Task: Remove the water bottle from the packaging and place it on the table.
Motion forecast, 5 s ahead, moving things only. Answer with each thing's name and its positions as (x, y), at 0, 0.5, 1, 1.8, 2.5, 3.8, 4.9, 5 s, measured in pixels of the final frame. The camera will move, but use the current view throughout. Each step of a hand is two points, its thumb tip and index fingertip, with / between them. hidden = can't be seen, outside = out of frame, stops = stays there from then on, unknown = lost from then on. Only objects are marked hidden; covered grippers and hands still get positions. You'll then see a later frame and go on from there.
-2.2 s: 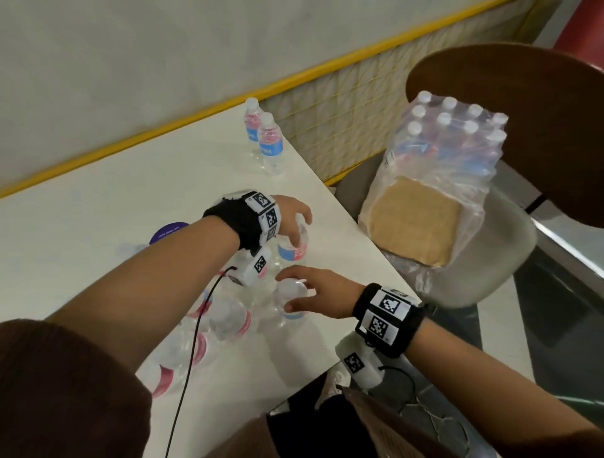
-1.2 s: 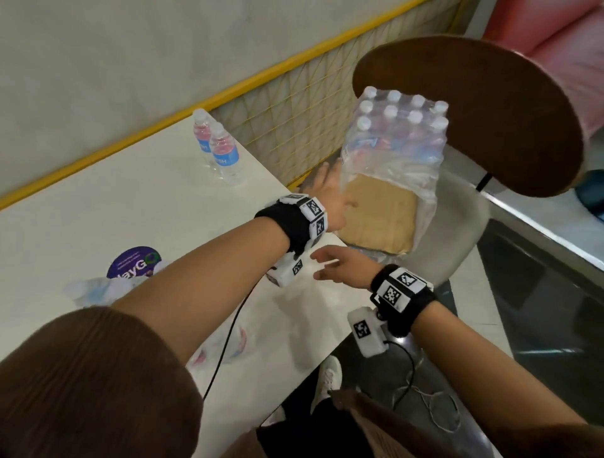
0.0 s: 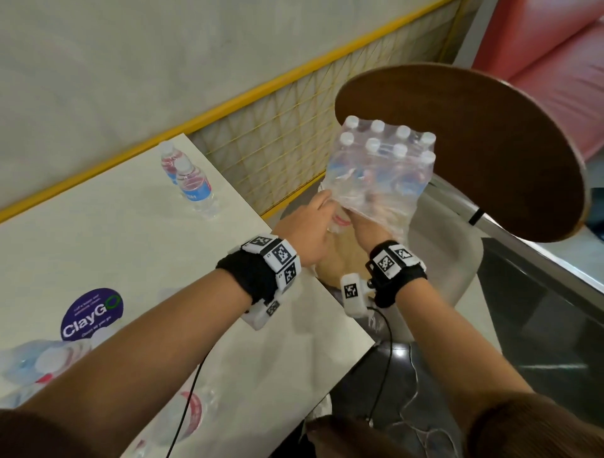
plastic bottle pack with cardboard base: (373, 194) (373, 194) (372, 192) (370, 207) (370, 207) (375, 193) stops
small water bottle: (338, 217) (337, 233) (342, 241) (271, 281) (188, 333) hidden hidden hidden
small water bottle: (371, 163) (371, 163) (370, 163) (330, 267) (172, 404) hidden hidden hidden
small water bottle: (396, 168) (396, 168) (396, 168) (396, 168) (396, 168) (391, 166) (339, 243) (340, 244)
left hand: (327, 237)/(336, 208) (350, 252)/(343, 222) (337, 265)/(340, 229) (276, 301)/(274, 272) (203, 331)/(232, 311) (337, 232)/(349, 204) (333, 257)/(333, 236) (333, 255)/(334, 234)
right hand: (347, 211)/(347, 215) (356, 228)/(354, 213) (329, 225)/(350, 222) (330, 264)/(328, 256) (192, 392)/(180, 369) (364, 227)/(375, 205) (374, 223)/(389, 210) (388, 193)/(408, 175)

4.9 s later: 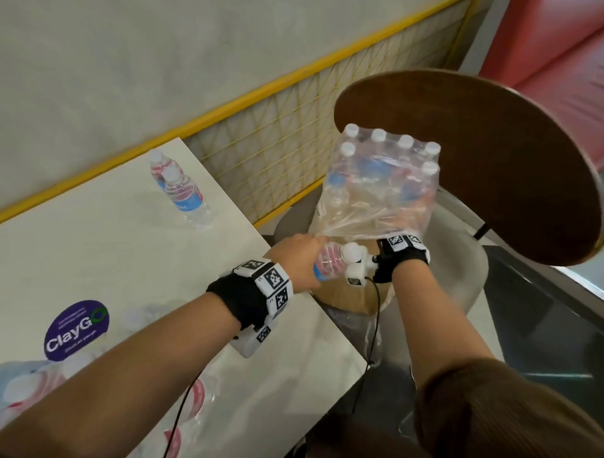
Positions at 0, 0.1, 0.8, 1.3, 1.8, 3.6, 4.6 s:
plastic bottle pack with cardboard base: (373, 208) (373, 208) (368, 218) (347, 250) (347, 250) (368, 214) (370, 219)
small water bottle: (333, 262) (334, 263) (280, 274) (227, 337) (223, 354) hidden (218, 341)
small water bottle: (422, 187) (420, 185) (366, 242) (247, 408) (183, 451) hidden (193, 435)
small water bottle: (342, 170) (342, 170) (342, 170) (342, 170) (342, 170) (368, 219) (211, 399)
left hand: (325, 278)/(326, 255) (326, 276)/(328, 252) (283, 310)/(283, 265) (232, 345)/(245, 306) (221, 345)/(248, 325) (300, 312)/(308, 281) (131, 418)/(143, 337)
right hand: (372, 239)/(389, 225) (387, 208)/(409, 189) (350, 252)/(362, 245) (252, 434)/(232, 385) outside/(169, 424) (351, 253)/(364, 225) (209, 428)/(232, 332)

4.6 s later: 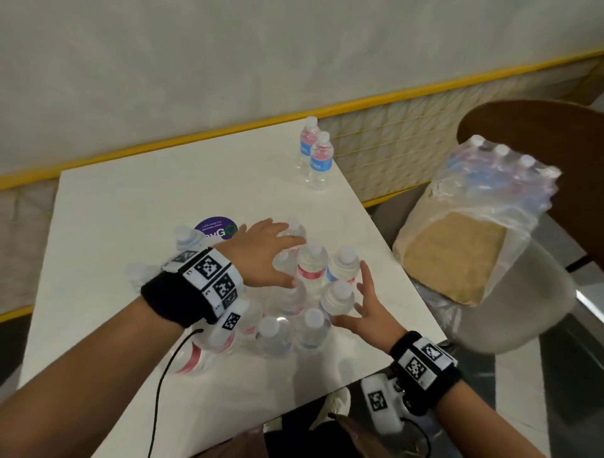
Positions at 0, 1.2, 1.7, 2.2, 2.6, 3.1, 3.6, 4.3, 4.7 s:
small water bottle: (274, 335) (274, 335) (270, 343) (243, 334) (236, 329) (218, 329) stops
small water bottle: (312, 329) (312, 329) (312, 329) (312, 329) (312, 329) (312, 329) (294, 330) (248, 331) (254, 327)
small water bottle: (338, 298) (326, 294) (326, 294) (326, 294) (326, 294) (326, 294) (326, 294) (323, 297) (310, 294)
small water bottle: (192, 357) (192, 357) (183, 352) (174, 321) (170, 312) (166, 299) (162, 298) hidden hidden
small water bottle: hidden (216, 333) (216, 333) (208, 335) (200, 336) (185, 337) (181, 336) hidden hidden
small water bottle: hidden (251, 311) (251, 311) (237, 297) (239, 290) (233, 288) (233, 288) hidden hidden
left hand: (297, 282)/(305, 236) (154, 323)/(138, 271) (190, 397)/(182, 314) (179, 350)/(181, 321) (181, 342)/(177, 305) (167, 338)/(167, 311) (188, 366)/(188, 348) (243, 337)/(266, 289) (249, 315)/(263, 309)
right hand: (331, 320)/(359, 259) (272, 380)/(285, 354) (249, 373)/(274, 322) (222, 362)/(249, 305) (225, 358)/(258, 298) (238, 369)/(256, 325) (288, 358)/(294, 353) (315, 328)/(329, 318) (302, 314)/(319, 292)

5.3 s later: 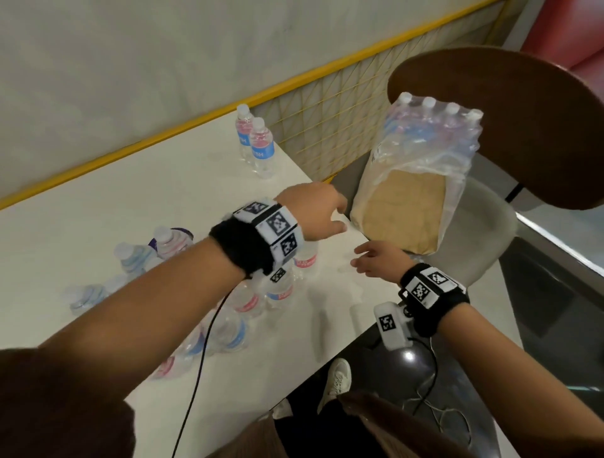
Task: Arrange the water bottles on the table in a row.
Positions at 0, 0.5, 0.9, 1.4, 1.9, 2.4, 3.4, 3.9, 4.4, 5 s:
left hand: (345, 224)/(341, 210) (381, 175)/(399, 166) (393, 174)/(410, 167) (409, 156)/(427, 144) (386, 195)/(413, 167) (388, 195)/(413, 176) (395, 182)/(415, 173) (410, 242)/(409, 237) (391, 259)/(391, 261) (397, 215)/(389, 223)
right hand: (351, 263)/(355, 255) (400, 245)/(402, 242) (401, 186)/(410, 184) (397, 232)/(398, 223) (414, 245)/(412, 226) (417, 267)/(424, 273) (434, 228)/(428, 222) (409, 274)/(408, 273) (419, 242)/(412, 242) (410, 231)/(404, 224)

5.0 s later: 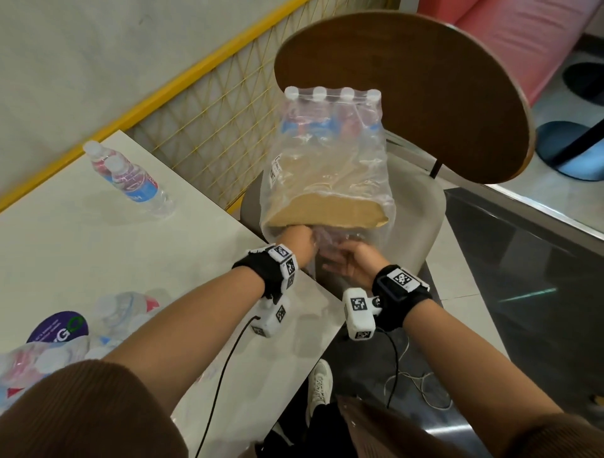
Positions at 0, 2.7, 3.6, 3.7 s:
plastic bottle pack with cardboard base: (328, 170) (327, 174) (320, 187) (320, 187)
small water bottle: (319, 116) (314, 178) (267, 255) (262, 261)
left hand: (313, 234)/(309, 241) (281, 172)/(290, 179) (277, 284)/(276, 243) (271, 292)/(270, 253)
right hand: (332, 247)/(326, 238) (306, 184)/(307, 179) (256, 260)/(263, 223) (249, 264)/(257, 232)

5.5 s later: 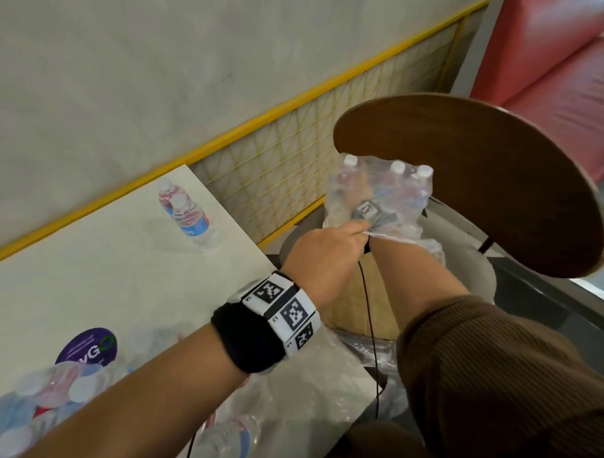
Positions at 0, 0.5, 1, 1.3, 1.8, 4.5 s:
plastic bottle pack with cardboard base: (377, 241) (380, 255) (377, 252) (377, 263) (377, 263) (383, 231)
small water bottle: hidden hidden hidden (341, 339) (221, 421) (249, 402)
small water bottle: (392, 185) (392, 185) (392, 185) (392, 185) (392, 185) (365, 272)
left hand: (339, 249)/(368, 238) (342, 248)/(376, 236) (336, 255)/(365, 233) (309, 297)/(323, 303) (222, 386)/(250, 348) (375, 300)/(365, 265)

